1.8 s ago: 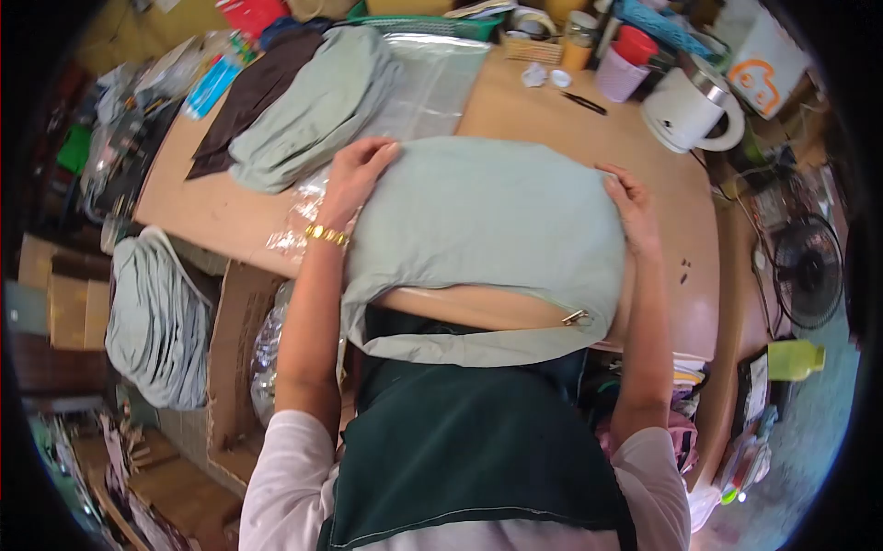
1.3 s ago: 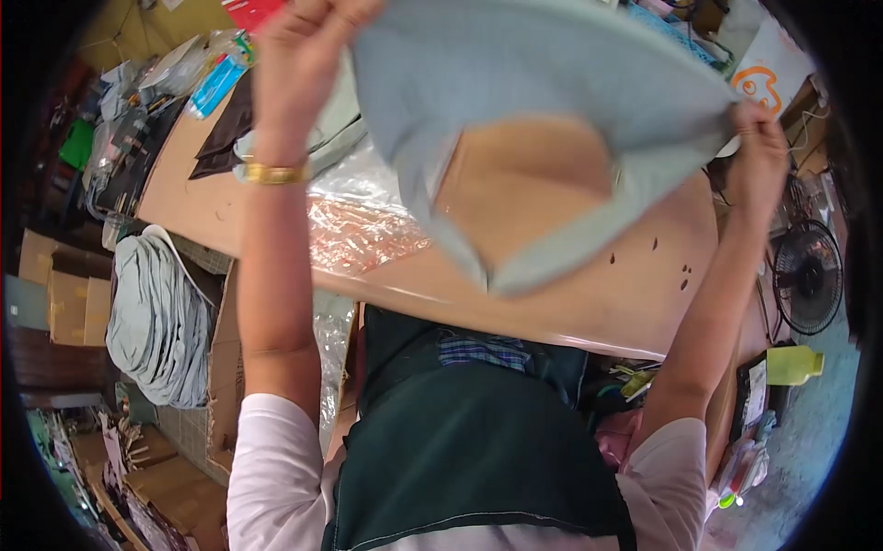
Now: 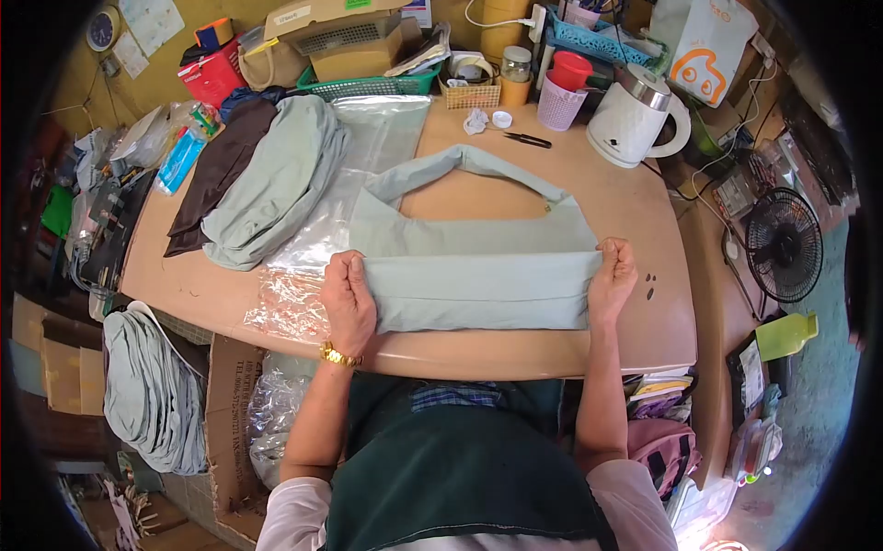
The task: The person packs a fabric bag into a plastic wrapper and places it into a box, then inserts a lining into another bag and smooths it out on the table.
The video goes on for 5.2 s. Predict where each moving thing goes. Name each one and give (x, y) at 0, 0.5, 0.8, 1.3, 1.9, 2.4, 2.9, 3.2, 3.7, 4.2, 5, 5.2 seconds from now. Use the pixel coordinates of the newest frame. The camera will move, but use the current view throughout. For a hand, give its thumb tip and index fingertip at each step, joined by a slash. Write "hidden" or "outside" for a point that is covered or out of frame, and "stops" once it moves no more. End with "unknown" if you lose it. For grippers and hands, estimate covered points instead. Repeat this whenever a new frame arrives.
pale green fabric shoulder bag: (476, 262) (471, 269) (483, 266) (481, 266) (486, 283) (512, 262) (503, 264) (509, 277) (494, 269) stops
left hand: (362, 262)/(363, 261) (359, 328)/(360, 324) (385, 331)/(394, 326) (370, 318)/(359, 324) (373, 276)/(372, 276) (473, 297)/(459, 243) (572, 304)/(571, 268) (439, 310)/(444, 290) (387, 316)/(395, 311) (455, 300)/(446, 252) (465, 348)/(455, 283) (426, 345)/(431, 320)
right hand: (609, 240)/(599, 248) (544, 250)/(556, 231) (384, 285)/(394, 275) (388, 267)/(401, 269) (579, 279)/(580, 280) (607, 327)/(627, 308) (569, 363)/(579, 330) (583, 309)/(581, 294) (582, 322)/(582, 320) (563, 277)/(573, 252) (586, 290)/(595, 261) (587, 333)/(590, 316)

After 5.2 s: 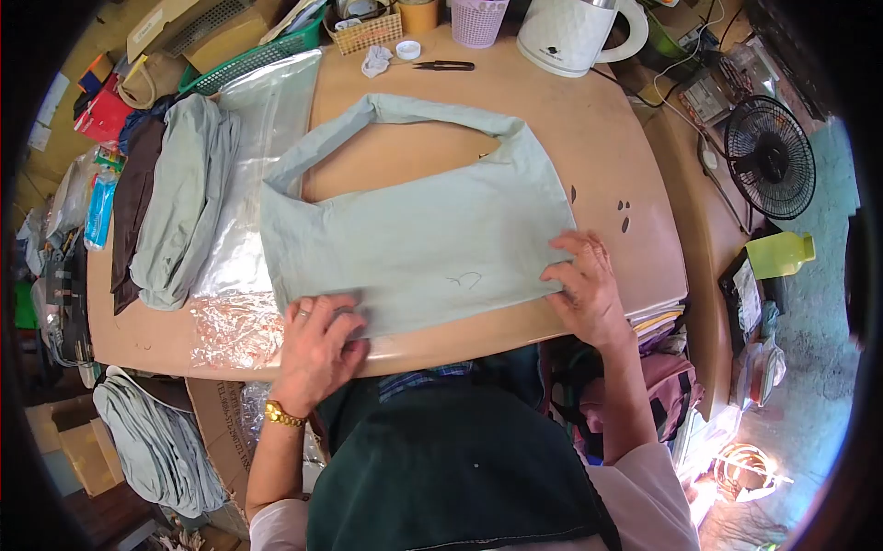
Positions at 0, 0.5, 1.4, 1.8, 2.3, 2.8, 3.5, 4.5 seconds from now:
pale green fabric shoulder bag: (421, 241) (431, 242) (428, 240) (434, 241) (430, 234) (416, 258) (411, 275) (417, 271)
left hand: (363, 349)/(358, 324) (326, 343)/(319, 334) (355, 287)/(336, 228) (359, 250)/(364, 222) (435, 287)/(426, 292) (243, 450)/(206, 432) (327, 277)/(282, 236) (289, 226)/(312, 198)
right hand: (553, 294)/(554, 276) (571, 276)/(568, 270) (493, 226)/(517, 182) (499, 227)/(517, 188) (496, 231)/(514, 187) (495, 255)/(511, 208) (431, 294)/(432, 231) (565, 124)/(486, 116)

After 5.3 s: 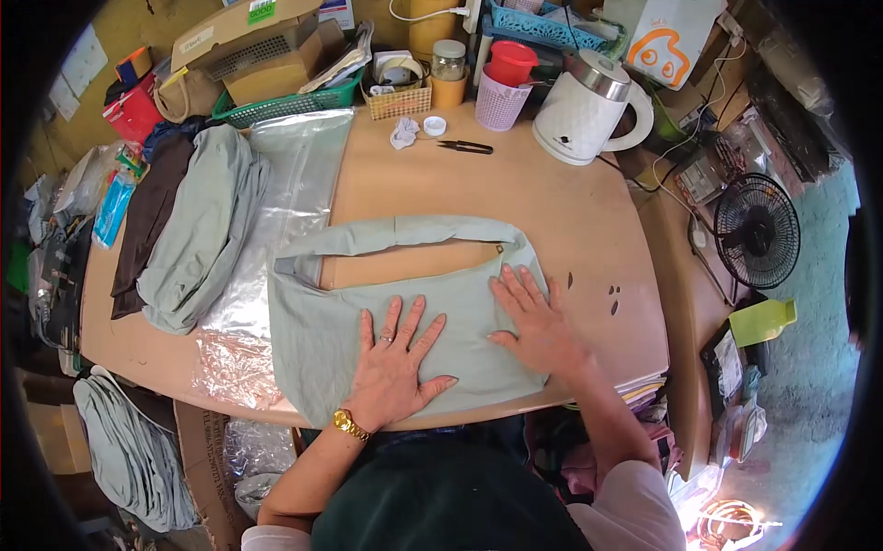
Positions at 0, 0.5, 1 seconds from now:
crumpled white wiping cloth: (404, 132) (399, 137) (391, 147)
right hand: (507, 317)/(516, 269) (394, 143)/(393, 129) (401, 131)/(391, 129)

